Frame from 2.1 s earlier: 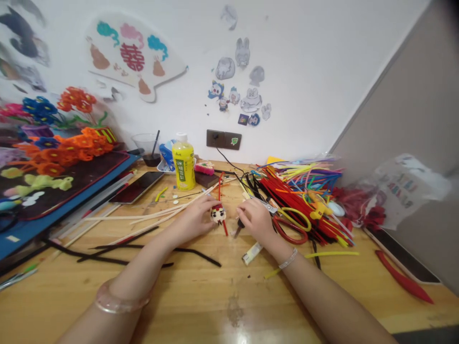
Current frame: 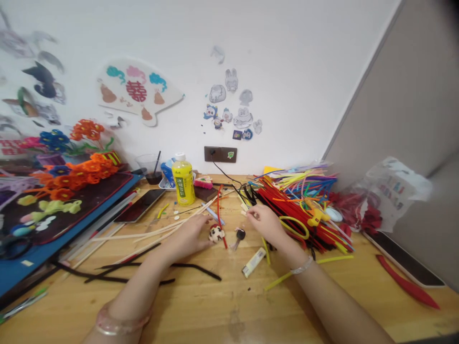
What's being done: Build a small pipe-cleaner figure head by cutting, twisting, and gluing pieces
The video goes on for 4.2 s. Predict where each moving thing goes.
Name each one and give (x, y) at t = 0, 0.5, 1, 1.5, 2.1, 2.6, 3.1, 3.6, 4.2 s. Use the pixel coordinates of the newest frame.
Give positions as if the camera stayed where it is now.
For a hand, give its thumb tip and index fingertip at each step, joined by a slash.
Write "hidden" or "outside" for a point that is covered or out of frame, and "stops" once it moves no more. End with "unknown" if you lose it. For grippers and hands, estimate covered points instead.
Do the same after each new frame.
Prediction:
long black pipe cleaner: (181, 265) (215, 277) (228, 239) (230, 223) (237, 229) (236, 228) (239, 231) (239, 233) (236, 231)
pale yellow lighter: (254, 262) (254, 262) (253, 263) (248, 230) (248, 230) (248, 231) (251, 228) (253, 229) (258, 230)
scissors with red and yellow handles: (286, 224) (275, 220) (280, 222) stops
left hand: (212, 242)/(218, 224) (202, 272)/(207, 280) (224, 242)/(225, 248) (225, 228)/(226, 233) (234, 235)/(231, 244) (232, 233)/(227, 249) (240, 235)/(231, 250) stops
right hand: (249, 215)/(248, 219) (275, 220)/(272, 221) (257, 267)/(250, 261) (249, 229)/(248, 239) (248, 230)/(255, 242) (244, 231)/(249, 243) (247, 230)/(250, 243) (249, 230)/(256, 241) (250, 232)/(257, 239)

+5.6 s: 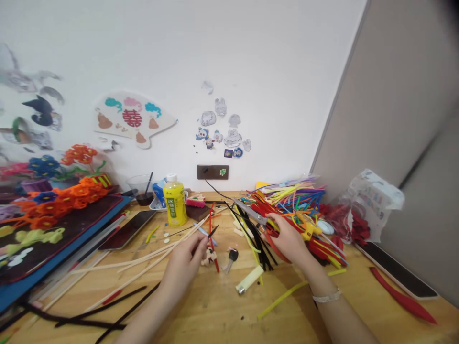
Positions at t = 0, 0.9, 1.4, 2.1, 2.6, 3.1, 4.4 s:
long black pipe cleaner: (140, 303) (144, 296) (131, 294) stops
scissors with red and yellow handles: (268, 224) (240, 248) (236, 249) (222, 257) (259, 233) (262, 237) (262, 237)
tiny black pipe-cleaner piece: hidden hidden hidden hidden (199, 229) (223, 252) (225, 256)
left hand: (209, 239)/(209, 248) (208, 241)/(209, 250) (188, 236)/(186, 226) (198, 236)/(195, 242) (203, 234)/(197, 231) (227, 252)/(221, 249) (228, 254)/(226, 265)
right hand: (266, 234)/(267, 217) (241, 266)/(239, 237) (234, 264)/(237, 241) (225, 267)/(228, 254) (264, 240)/(261, 229) (225, 257)/(222, 257) (231, 258)/(228, 262)

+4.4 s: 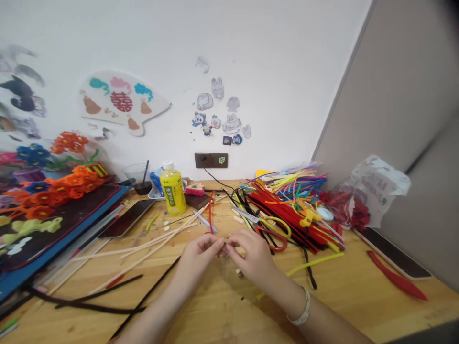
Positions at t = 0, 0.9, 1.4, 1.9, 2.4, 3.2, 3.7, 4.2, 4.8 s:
small pipe-cleaner figure head: (223, 251) (210, 244) (214, 246) (217, 246) (216, 245) (217, 248) (218, 248) (216, 245) hidden
tiny black pipe-cleaner piece: (224, 243) (224, 252) (222, 249) (222, 249) (223, 247) (225, 247) (221, 252) (223, 249) (226, 245)
left hand: (227, 241)/(226, 252) (206, 250)/(217, 239) (217, 253)/(218, 243) (220, 246)/(219, 245) (222, 246)/(219, 246) (217, 243)/(221, 242) (217, 244)/(220, 242) (213, 241)/(217, 240) (226, 248)/(225, 255)
right hand: (231, 245)/(228, 249) (229, 253)/(226, 255) (228, 251)/(225, 254) (228, 252)/(225, 255) (228, 250)/(225, 254) (229, 249)/(226, 255) (223, 256)/(225, 259) (225, 253)/(224, 257) (227, 250)/(225, 254)

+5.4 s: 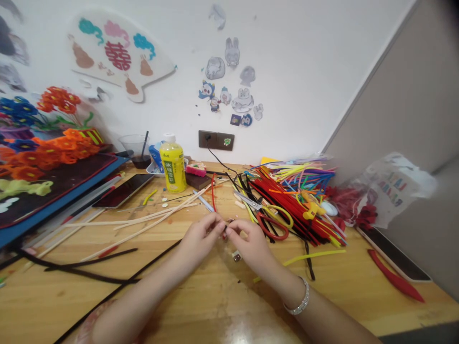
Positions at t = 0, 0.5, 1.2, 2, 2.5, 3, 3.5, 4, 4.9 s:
right hand: (228, 230)/(225, 238) (229, 230)/(226, 238) (226, 232)/(224, 238) (227, 235)/(227, 244) (229, 232)/(228, 241) (228, 232)/(227, 229) (227, 233)/(226, 231) (227, 230)/(225, 228) (230, 227)/(224, 224)

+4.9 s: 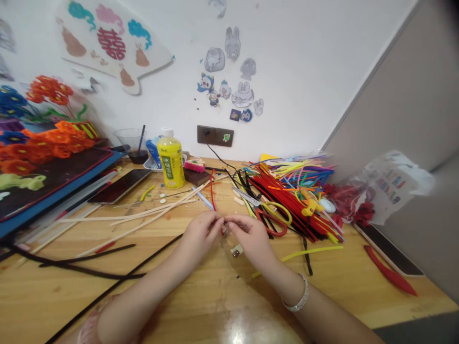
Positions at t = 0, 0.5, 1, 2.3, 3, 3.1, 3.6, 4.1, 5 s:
small pipe-cleaner figure head: (224, 228) hidden hidden hidden hidden hidden hidden hidden (215, 222)
left hand: (224, 220)/(225, 230) (224, 221)/(225, 229) (227, 223)/(226, 232) (225, 223)/(222, 233) (224, 223)/(222, 232) (225, 224)/(222, 233) (223, 225)/(225, 232) (222, 226)/(223, 234) (219, 229)/(219, 214)
right hand: (229, 223)/(223, 221) (226, 226)/(224, 232) (228, 226)/(227, 234) (225, 229)/(223, 234) (225, 230)/(220, 234) (225, 231)/(221, 235) (225, 230)/(225, 237) (225, 229)/(226, 236) (226, 225)/(226, 231)

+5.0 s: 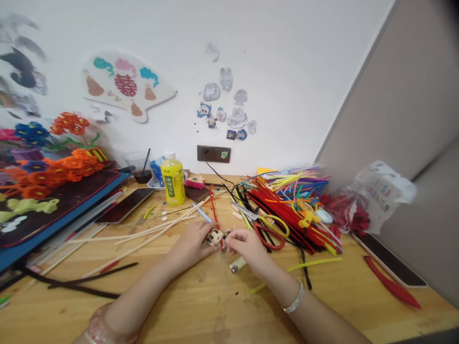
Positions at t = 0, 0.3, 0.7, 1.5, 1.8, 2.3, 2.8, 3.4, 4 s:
small pipe-cleaner figure head: (214, 237) (216, 231) (219, 230) (219, 228) (219, 228) (219, 227) (218, 227) (191, 228) (191, 228)
left hand: (218, 245)/(219, 229) (218, 237)/(219, 222) (219, 237)/(222, 219) (218, 235)/(218, 217) (218, 235)/(218, 217) (217, 233)/(218, 216) (216, 233)/(217, 216) (220, 234)/(222, 240) (220, 237)/(217, 248)
right hand: (224, 240)/(225, 246) (222, 242)/(225, 247) (224, 240)/(225, 246) (225, 238)/(225, 245) (225, 237)/(225, 244) (225, 237)/(225, 244) (225, 238)/(225, 244) (224, 239)/(224, 248) (278, 206)/(281, 208)

